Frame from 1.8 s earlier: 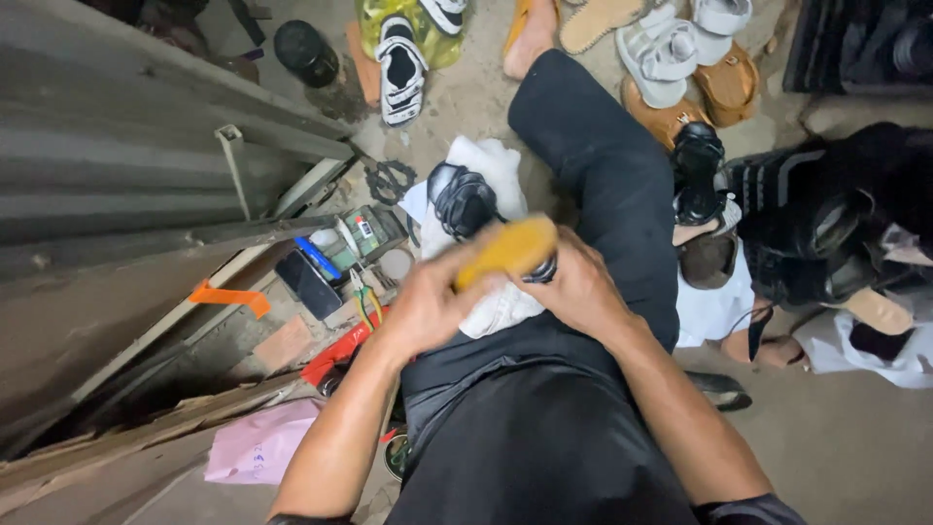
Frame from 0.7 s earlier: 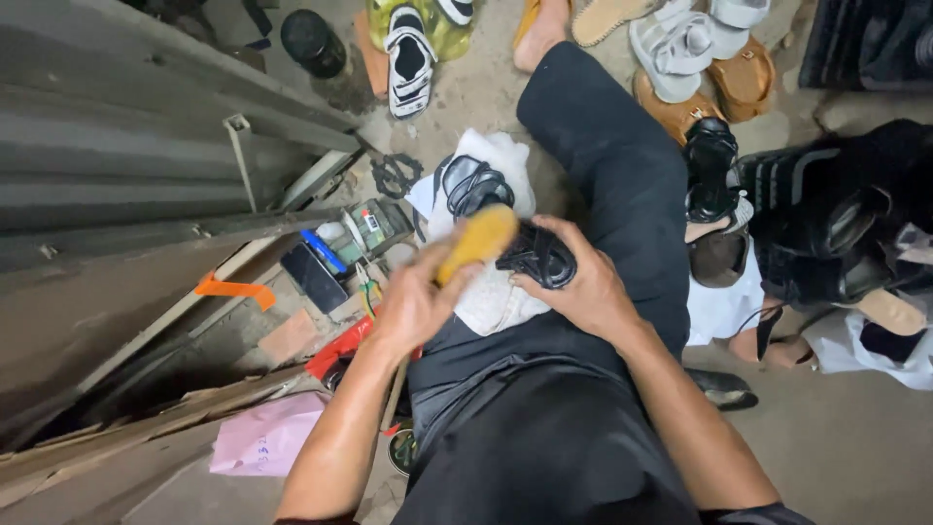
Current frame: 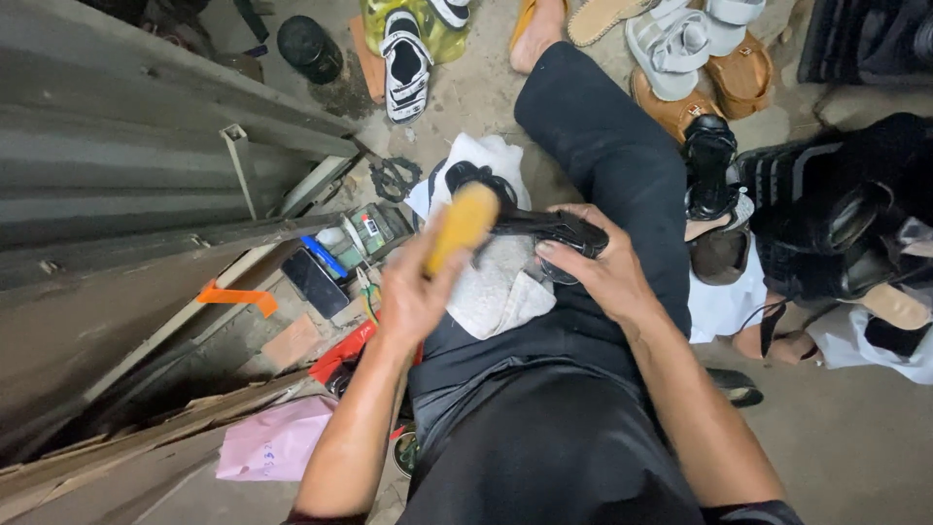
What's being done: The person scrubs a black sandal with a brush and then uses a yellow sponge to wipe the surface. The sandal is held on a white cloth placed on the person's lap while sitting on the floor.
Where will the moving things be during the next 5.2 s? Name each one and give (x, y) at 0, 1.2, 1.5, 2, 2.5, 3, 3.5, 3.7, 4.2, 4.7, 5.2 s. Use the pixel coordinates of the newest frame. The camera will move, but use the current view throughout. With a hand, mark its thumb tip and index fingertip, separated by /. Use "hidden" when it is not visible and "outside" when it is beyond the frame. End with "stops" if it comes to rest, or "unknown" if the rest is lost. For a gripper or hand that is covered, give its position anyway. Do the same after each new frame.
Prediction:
black strappy heeled sandal: (522, 222) (534, 239) (534, 244) (518, 250) (519, 255) (519, 249) (518, 220) (517, 221) (523, 227) (525, 240) (519, 233)
yellow wooden shoe brush: (461, 229) (461, 202) (458, 205) (458, 217) (472, 243) (479, 247) (512, 252) (510, 254) (501, 259) (492, 232) (503, 260)
left hand: (477, 252)/(456, 207) (470, 222)/(450, 176) (470, 226)/(446, 182) (468, 239)/(445, 193) (478, 273)/(462, 225) (483, 271)/(464, 220) (523, 276)/(509, 227) (514, 278)/(505, 229) (506, 284)/(496, 233) (499, 252)/(482, 209) (499, 273)/(492, 232)
right hand: (535, 249)/(547, 216) (549, 282)/(564, 231) (575, 269)/(575, 220) (530, 304)/(555, 234) (524, 302)/(567, 215) (530, 298)/(562, 218) (555, 255)/(558, 231) (565, 249)/(561, 236) (555, 261)/(557, 263) (528, 295)/(545, 280) (527, 289)/(546, 281)

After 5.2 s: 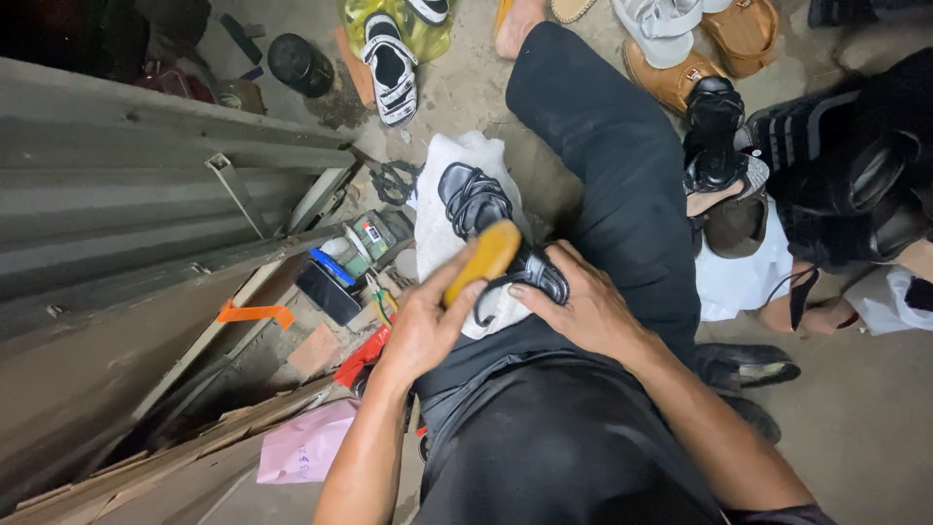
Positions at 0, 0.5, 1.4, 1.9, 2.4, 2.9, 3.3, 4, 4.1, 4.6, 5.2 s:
black strappy heeled sandal: (500, 230) (497, 227) (491, 216) (491, 223) (488, 216) (487, 217) (487, 218) (486, 215) (489, 210) (490, 211) (501, 235)
yellow wooden shoe brush: (483, 261) (486, 259) (447, 260) (453, 254) (490, 281) (487, 273) (486, 271) (500, 278) (471, 246) (478, 238) (442, 203)
left hand: (479, 274)/(470, 233) (486, 284)/(487, 238) (451, 288)/(437, 237) (458, 277)/(440, 231) (493, 316)/(478, 262) (495, 298)/(486, 257) (497, 302)/(490, 252) (505, 307)/(503, 251) (473, 271)/(465, 231) (486, 261)/(470, 214) (448, 220)/(432, 182)
right hand: (511, 287)/(534, 276) (501, 323)/(525, 264) (532, 250)/(525, 251) (507, 318)/(512, 245) (497, 289)/(514, 241) (501, 285)/(517, 251) (498, 284)/(515, 248) (499, 280)/(516, 241) (497, 278)/(515, 248) (497, 276)/(515, 252) (507, 300)/(528, 257)

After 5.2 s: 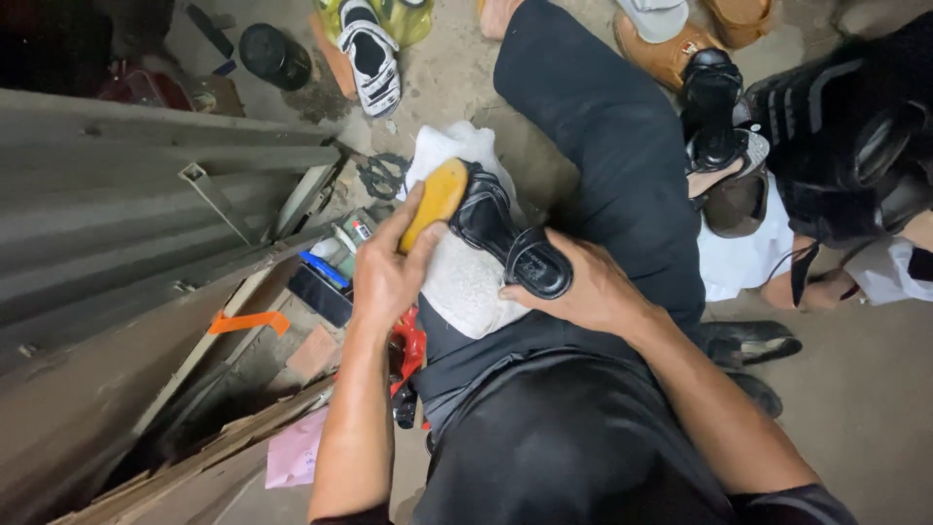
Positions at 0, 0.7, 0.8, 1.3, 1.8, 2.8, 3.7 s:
black strappy heeled sandal: (499, 233) (495, 233) (489, 236) (486, 267) (464, 308) (502, 339) (510, 250)
yellow wooden shoe brush: (434, 204) (406, 260) (382, 271) (380, 301) (383, 315) (388, 317) (415, 295)
left hand: (442, 222)/(422, 182) (410, 279)/(390, 242) (385, 290)/(363, 259) (400, 317)/(367, 294) (402, 333)/(373, 310) (407, 343)/(384, 321) (422, 315)/(413, 295)
right hand: (509, 301)/(527, 254) (509, 299)/(524, 259) (506, 303)/(522, 260) (500, 340)/(518, 290) (474, 372)/(487, 320) (515, 402)/(521, 353) (510, 316)/(536, 278)

